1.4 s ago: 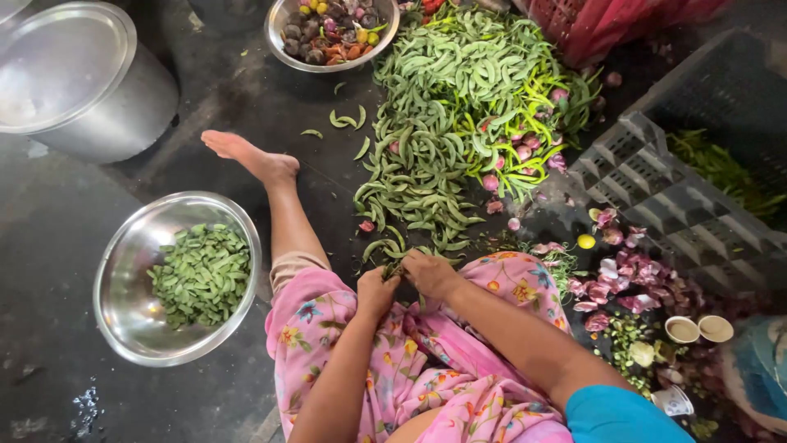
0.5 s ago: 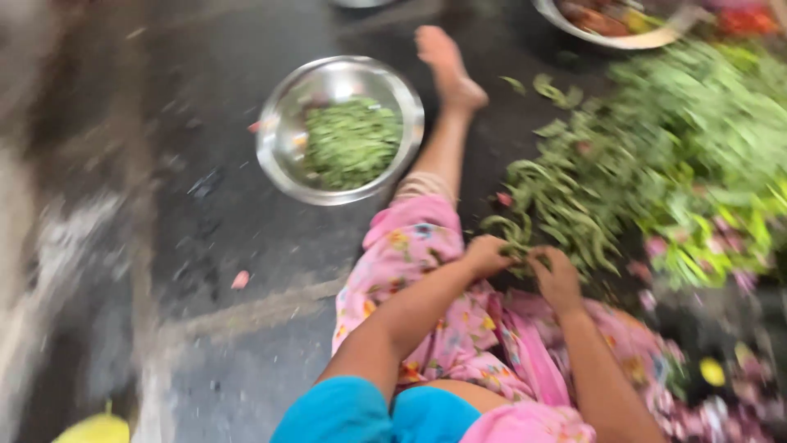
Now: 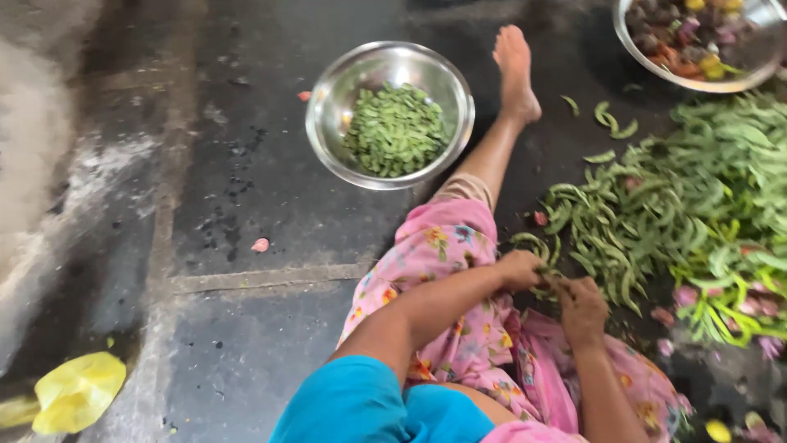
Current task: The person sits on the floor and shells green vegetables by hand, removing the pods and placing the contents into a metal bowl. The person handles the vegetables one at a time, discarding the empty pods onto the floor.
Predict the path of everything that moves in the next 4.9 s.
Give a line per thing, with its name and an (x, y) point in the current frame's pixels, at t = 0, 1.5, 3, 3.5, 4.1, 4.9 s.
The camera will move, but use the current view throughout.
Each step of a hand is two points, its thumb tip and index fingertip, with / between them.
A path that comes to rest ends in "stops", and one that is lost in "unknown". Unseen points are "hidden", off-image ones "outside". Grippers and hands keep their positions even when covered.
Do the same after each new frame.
left hand: (556, 284)/(554, 273) (551, 284)/(551, 280) (548, 294)/(540, 285) (554, 295)/(546, 290) (553, 272)/(545, 258) (559, 255)/(544, 248)
right hand: (555, 282)/(556, 275) (558, 274)/(555, 272) (548, 277)/(545, 277) (571, 273)/(567, 272) (579, 278)/(590, 267) (631, 261)/(630, 263)

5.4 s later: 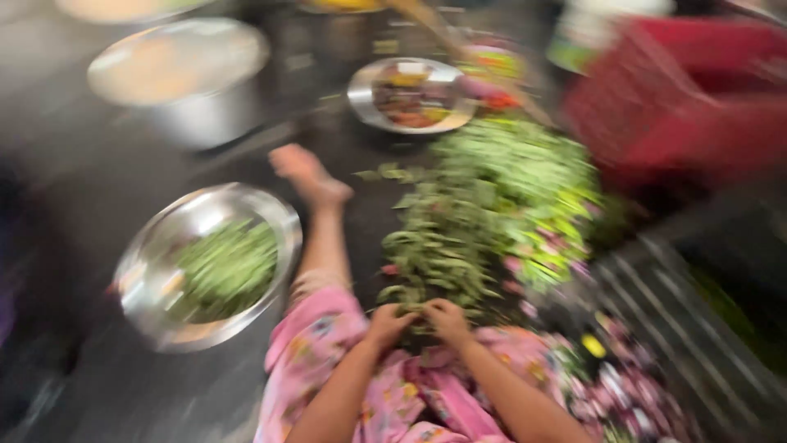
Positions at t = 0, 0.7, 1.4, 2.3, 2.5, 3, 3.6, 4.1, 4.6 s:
green bean pod: (416, 311) (399, 336) (409, 307) (415, 311) (416, 315) (422, 314) hidden hidden hidden
handful of green bean pieces: hidden hidden hidden (438, 323) (435, 326) (381, 292) (297, 239) hidden hidden
green bean pod: hidden hidden hidden hidden hidden hidden (407, 293) (425, 316) (414, 308)
left hand: (420, 314)/(424, 310) (399, 339)/(394, 340) (413, 312)/(415, 307) (412, 310)/(412, 311) (416, 315)/(414, 312) (431, 307)/(412, 311) (422, 292)/(417, 290) (441, 321)/(442, 318) (420, 313)/(423, 307)
right hand: (419, 298)/(413, 302) (408, 341)/(405, 337) (412, 312)/(415, 301) (424, 301)/(423, 302) (421, 308)/(417, 301) (416, 314)/(415, 309) (365, 237)/(364, 199) (423, 304)/(419, 302) (429, 313)/(419, 295)

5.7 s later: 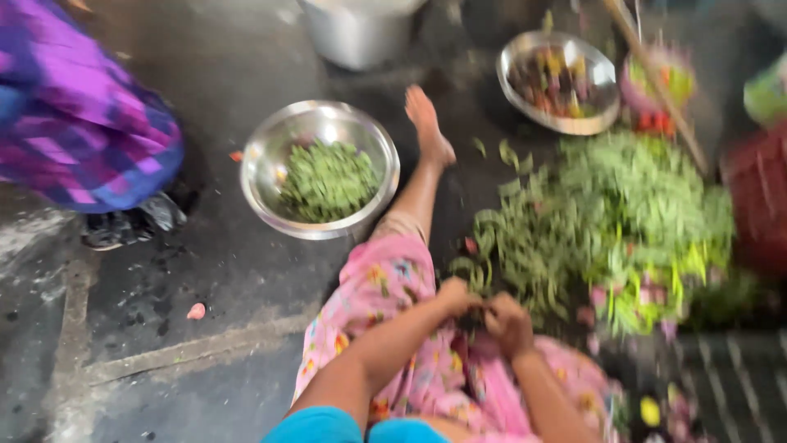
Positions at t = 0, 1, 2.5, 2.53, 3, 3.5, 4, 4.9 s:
left hand: (491, 308)/(486, 302) (482, 311)/(485, 300) (482, 303)/(483, 292) (481, 306)/(482, 294) (483, 296)/(478, 294) (471, 291)/(483, 287) (481, 308)/(481, 296) (487, 297)/(488, 289)
right hand: (484, 308)/(481, 303) (501, 294)/(503, 278) (479, 296)/(477, 286) (479, 300)/(477, 290) (479, 303)/(479, 302) (514, 293)/(511, 283) (480, 299)/(482, 294) (496, 284)/(480, 285)

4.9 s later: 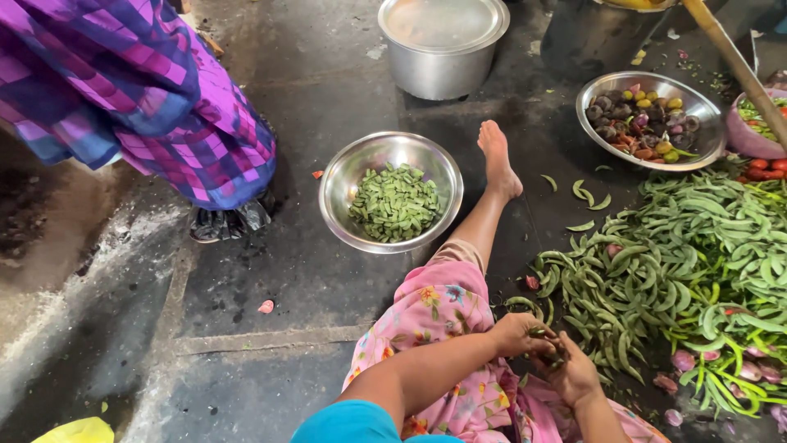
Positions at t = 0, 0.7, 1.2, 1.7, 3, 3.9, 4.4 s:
green bean pod: (548, 340) (551, 338) (550, 342) (531, 355) (532, 352) (532, 344) (538, 348)
left hand: (549, 341)/(551, 333) (552, 336)/(550, 346) (540, 340)/(538, 340) (521, 352)/(529, 350) (533, 360)/(530, 349) (535, 343)/(536, 349) (533, 344)/(528, 345)
right hand: (560, 328)/(542, 326) (560, 326)/(561, 325) (564, 338)/(565, 338) (543, 354)/(541, 350) (540, 361)/(540, 357) (534, 353)/(538, 353) (537, 354)/(541, 338)

